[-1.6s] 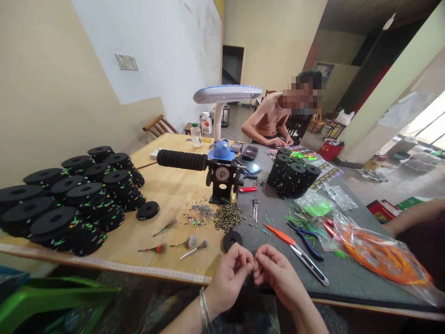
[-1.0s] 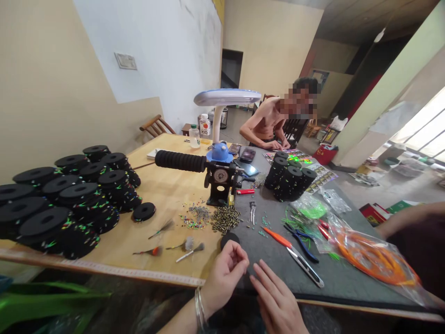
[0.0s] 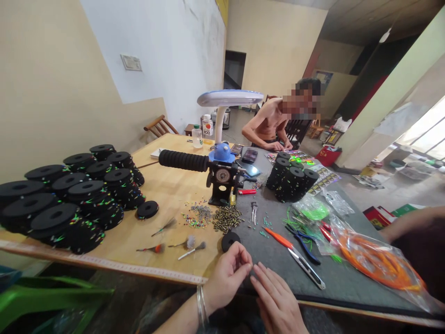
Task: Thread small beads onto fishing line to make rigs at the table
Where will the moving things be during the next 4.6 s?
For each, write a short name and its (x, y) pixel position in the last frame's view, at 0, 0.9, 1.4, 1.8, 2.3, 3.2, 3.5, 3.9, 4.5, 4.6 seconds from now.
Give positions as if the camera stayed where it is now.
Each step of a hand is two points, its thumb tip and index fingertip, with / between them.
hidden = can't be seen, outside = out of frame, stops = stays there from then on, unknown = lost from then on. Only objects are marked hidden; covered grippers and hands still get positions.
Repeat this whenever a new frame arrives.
left hand: (253, 264)/(247, 265) (254, 264)/(246, 265) (253, 265)/(245, 268) (251, 265)/(245, 269) stops

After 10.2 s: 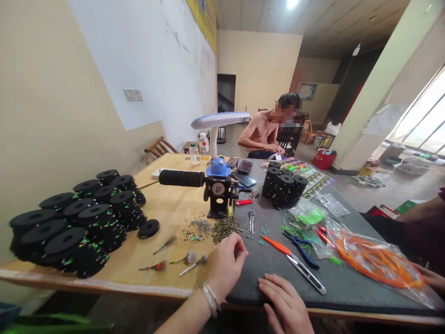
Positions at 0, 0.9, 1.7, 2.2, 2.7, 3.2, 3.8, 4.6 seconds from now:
black foam spool: hidden (228, 255) (233, 265) stops
left hand: (243, 250)/(243, 251) (227, 264)/(227, 245) (243, 275)/(236, 253) (244, 274)/(239, 250) (242, 279)/(238, 254) (240, 282)/(240, 255) (241, 280)/(239, 255) (242, 278)/(239, 255)
right hand: (270, 305)/(259, 288) (263, 295)/(256, 280) (243, 268)/(246, 277) (244, 269)/(247, 277) (241, 271)/(247, 276) (243, 273)/(247, 276) (244, 274)/(248, 275) (243, 269)/(247, 276)

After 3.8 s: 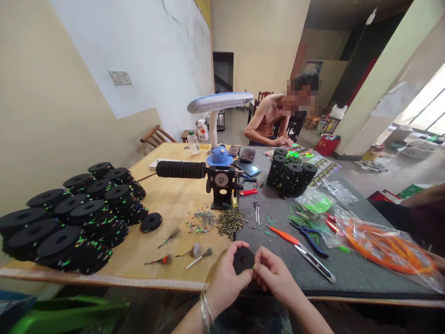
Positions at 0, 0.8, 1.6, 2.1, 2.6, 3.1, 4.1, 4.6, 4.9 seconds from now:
black foam spool: (243, 260) (243, 259) (243, 260) (253, 261) (269, 264) (257, 292) (285, 280) (299, 266) (297, 258)
left hand: (249, 272)/(247, 247) (251, 271)/(246, 247) (250, 271)/(246, 247) (253, 275)/(253, 258) (238, 285)/(237, 289) (242, 295)/(240, 278) (220, 297)/(220, 309) unknown
right hand: (253, 267)/(257, 267) (253, 264)/(257, 269) (248, 262)/(256, 266) (253, 257)/(256, 260) (268, 261)/(272, 261) (255, 293)/(258, 287) (283, 275)/(283, 272) (301, 264)/(299, 256) (302, 256)/(300, 247)

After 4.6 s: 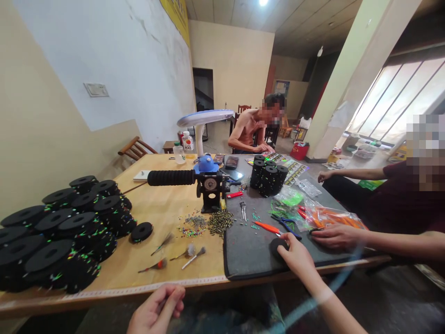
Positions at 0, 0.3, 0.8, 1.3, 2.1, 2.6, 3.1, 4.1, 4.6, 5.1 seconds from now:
wire bundle of orange beads: (160, 264) (160, 264) (160, 264) (160, 264) (160, 264) (160, 264) (157, 269) (215, 320) (210, 320) (207, 315)
right hand: (281, 247)/(279, 241) (281, 240)/(280, 234) (214, 320)/(205, 293) (233, 299)/(238, 313) (235, 297)/(231, 272) (217, 303)/(223, 313) (225, 295)/(227, 310) (218, 308)/(222, 322) stops

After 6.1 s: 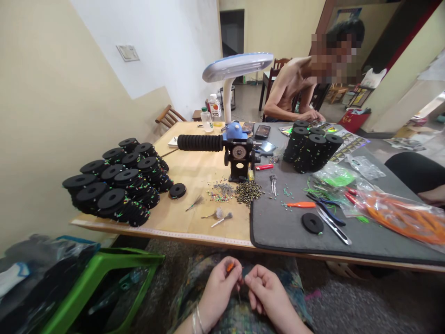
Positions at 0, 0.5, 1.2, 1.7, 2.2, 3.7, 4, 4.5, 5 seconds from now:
wire bundle of orange beads: (230, 267) (232, 272) (238, 280) (235, 280) (228, 265) (229, 265) (227, 264) (188, 215) (189, 214)
left hand: (244, 264)/(241, 271) (244, 268)/(243, 275) (246, 280)/(248, 286) (247, 278)/(250, 285) (237, 260)/(242, 264) (246, 264)/(244, 275) (242, 264)/(241, 274) (193, 217)/(192, 213) (222, 221)/(225, 218)
right hand: (244, 271)/(248, 284) (245, 268)/(250, 281) (254, 261)/(255, 270) (251, 268)/(253, 277) (252, 288)/(255, 293) (256, 270)/(253, 245) (237, 270)/(235, 270) (251, 257)/(252, 268) (250, 260)/(251, 269)

